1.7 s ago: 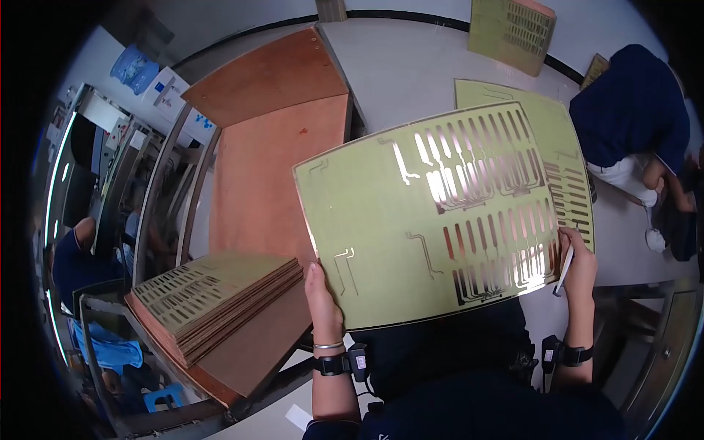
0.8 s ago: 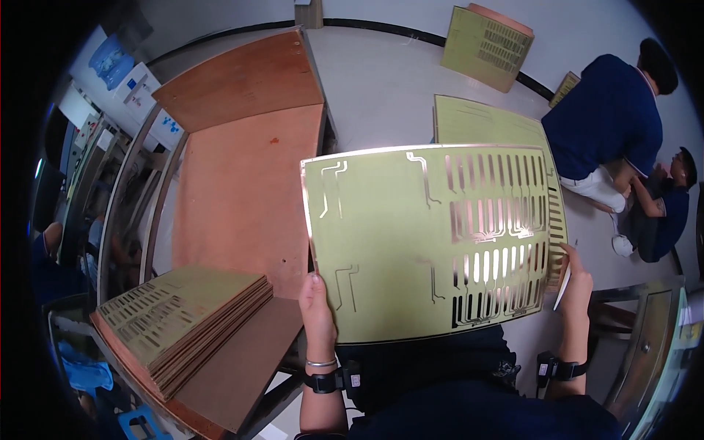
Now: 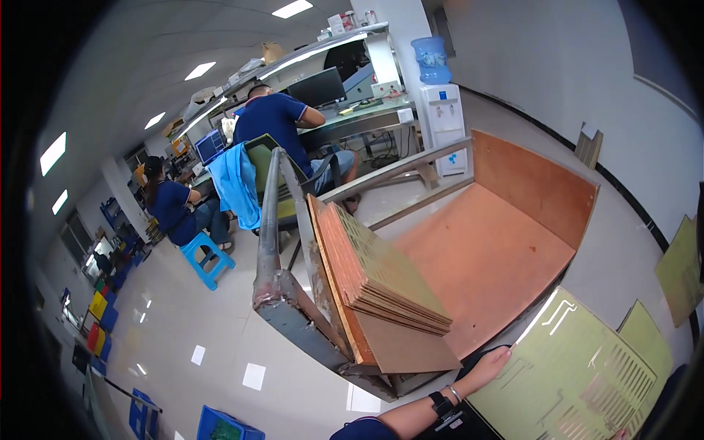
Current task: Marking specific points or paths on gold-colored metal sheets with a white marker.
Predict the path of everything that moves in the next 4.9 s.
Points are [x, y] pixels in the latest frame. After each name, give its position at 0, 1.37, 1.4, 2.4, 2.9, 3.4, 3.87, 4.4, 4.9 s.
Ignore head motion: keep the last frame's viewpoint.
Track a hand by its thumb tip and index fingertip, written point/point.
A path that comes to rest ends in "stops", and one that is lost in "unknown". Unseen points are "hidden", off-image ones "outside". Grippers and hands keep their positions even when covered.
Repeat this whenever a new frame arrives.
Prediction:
green sheet with copper traces: [572, 379] [569, 390] [571, 389] [573, 388] [604, 367] [606, 380] [596, 362] [591, 350] [594, 344]
white marker pen: hidden outside outside outside hidden hidden hidden hidden [630, 433]
left hand: [510, 353]/[512, 360] [492, 342]/[499, 350] [492, 342]/[499, 349] [498, 344]/[501, 352] [513, 340]/[513, 341] [540, 331]/[540, 318] [512, 332]/[515, 317] [493, 325]/[496, 308] [498, 321]/[500, 307]
right hand: [625, 403]/[632, 393] [623, 427]/[621, 421] stops

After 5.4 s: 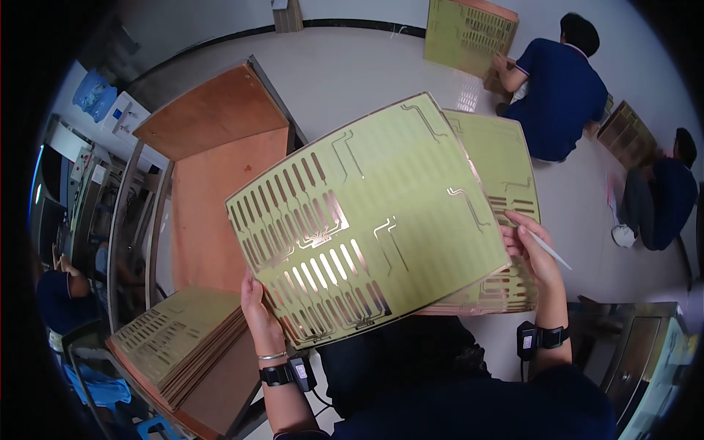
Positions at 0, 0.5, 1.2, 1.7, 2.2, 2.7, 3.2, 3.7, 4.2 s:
green sheet with copper traces: [367, 222] [374, 238] [352, 233] [346, 240] [347, 246] [364, 258] [365, 258] [362, 257] [359, 256]
white marker pen: [548, 249] [511, 255] [484, 270] [465, 283] [468, 282] [461, 299] [462, 295] [476, 299] [474, 296]
left hand: [257, 279]/[255, 263] [262, 276]/[264, 262] [250, 292]/[266, 292] [242, 295]/[259, 299] [246, 295]/[259, 298] stops
right hand: [522, 226]/[507, 213] [483, 250]/[473, 238] [454, 277]/[457, 270] [439, 287]/[446, 280] [439, 289]/[444, 283] [433, 298]/[438, 293] [433, 294]/[439, 288] [448, 296]/[453, 292] [446, 296]/[453, 291]

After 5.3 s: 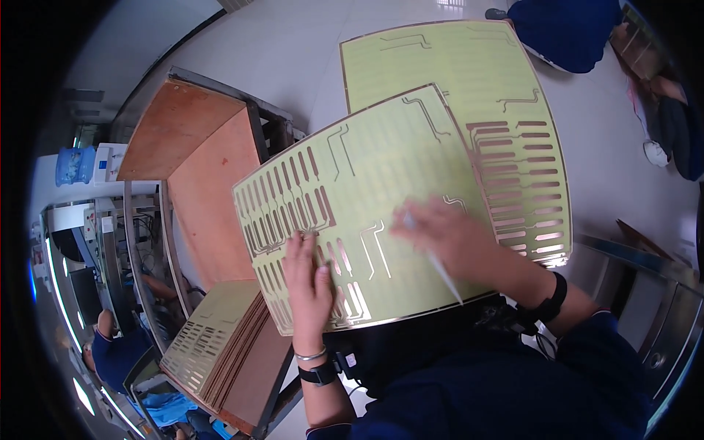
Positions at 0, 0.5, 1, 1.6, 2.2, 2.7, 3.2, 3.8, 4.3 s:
white marker pen: [438, 266] [463, 211] [459, 218] [462, 215] [500, 216] [500, 220] [506, 201] stops
left hand: [324, 268]/[314, 237] [373, 278]/[384, 262] [383, 283]/[395, 272] [382, 280]/[392, 268] [395, 246]/[400, 211] [400, 250]/[396, 201] [422, 244]/[420, 198] [275, 253]/[272, 239] [264, 288]/[278, 288]
right hand: [415, 248]/[404, 231] [422, 231]/[425, 226] [419, 229]/[432, 221] [424, 223]/[434, 217] [459, 219]/[468, 212] [459, 223]/[471, 215] [464, 207]/[474, 204] [468, 198]/[473, 196] [483, 169]/[483, 139]

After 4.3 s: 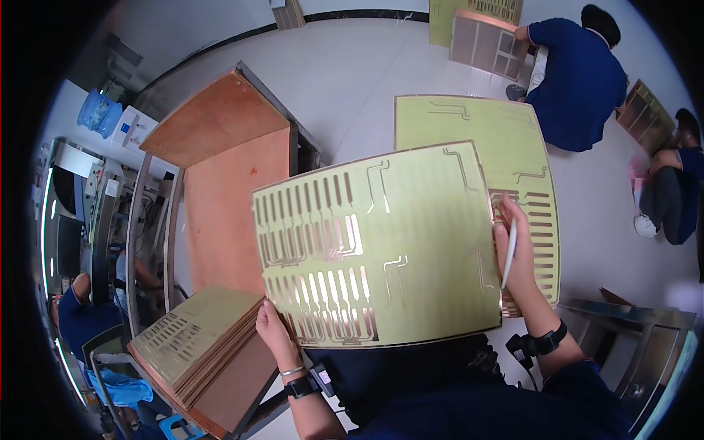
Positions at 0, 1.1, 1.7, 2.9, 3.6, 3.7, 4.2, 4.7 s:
green sheet with copper traces: [378, 249] [379, 248] [394, 215] [300, 141] [413, 253] [420, 272] [418, 278] [408, 274]
white marker pen: [510, 252] [526, 254] [561, 242] [468, 253] [445, 267] [441, 270] [407, 255] [378, 225]
left hand: [268, 299]/[281, 303] [265, 294]/[279, 293] [224, 292]/[248, 266] [306, 275]/[297, 239] [310, 288]/[328, 279] [322, 293]/[342, 287] [326, 299]/[344, 301] [338, 301]/[344, 310]
right hand: [496, 226]/[500, 202] [506, 231]/[496, 221] [535, 209]/[522, 198] [442, 235]/[430, 205] [565, 199]/[562, 181] [430, 245]/[424, 223] [362, 259]/[351, 248] [350, 232]/[354, 227]

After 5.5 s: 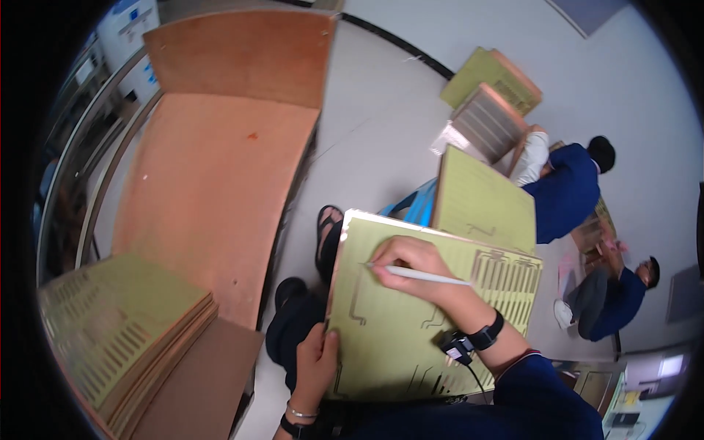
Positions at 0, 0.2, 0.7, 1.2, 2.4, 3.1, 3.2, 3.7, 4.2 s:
green sheet with copper traces: [433, 312] [434, 317] [436, 313] [431, 309] [430, 307] [430, 308] [428, 308] [416, 317] [417, 321]
white marker pen: [420, 275] [419, 275] [449, 247] [427, 274] [409, 272] [402, 275] [403, 265] [395, 314] [396, 314]
left hand: [338, 330]/[336, 339] [334, 329]/[330, 344] [335, 327]/[330, 340] [338, 329]/[334, 340] [340, 329]/[334, 341] [341, 329]/[334, 340] [341, 327]/[334, 339] [330, 320]/[338, 332] [320, 317]/[340, 323]
right hand: [377, 269]/[386, 267] [377, 267]/[386, 265] [412, 243]/[415, 234] [398, 262]/[403, 257] [381, 261]/[386, 258] [373, 257]/[377, 254] [375, 247]/[378, 243] [367, 300]/[370, 297] [366, 302]/[370, 298]

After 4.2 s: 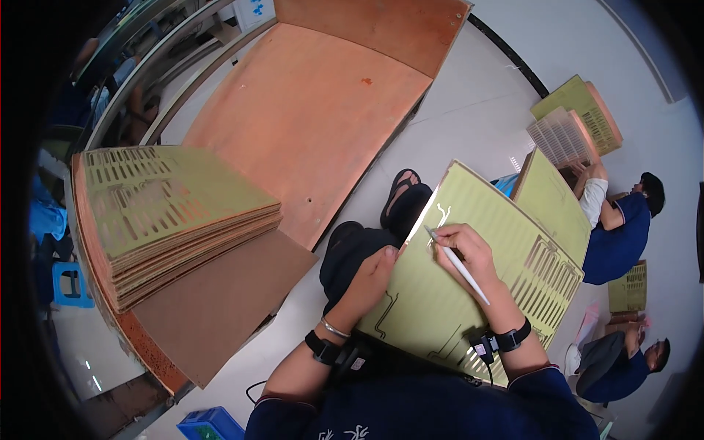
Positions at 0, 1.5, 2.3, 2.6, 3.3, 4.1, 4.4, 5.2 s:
white marker pen: [460, 267] [556, 332] [459, 329] [503, 284] [503, 288] [434, 293] [521, 257] [462, 245]
left hand: [390, 249]/[402, 264] [380, 251]/[388, 257] [376, 255]/[383, 261] [375, 256]/[382, 261] [377, 258]/[383, 261] [381, 259]/[385, 262] [382, 258]/[386, 261] [387, 259]/[388, 263]
right hand: [437, 248]/[443, 244] [560, 313]/[561, 303] [428, 317]/[421, 301] [491, 268]/[495, 260] [488, 271]/[493, 264] [430, 286]/[422, 272] [514, 235]/[514, 214] [427, 233]/[434, 233]

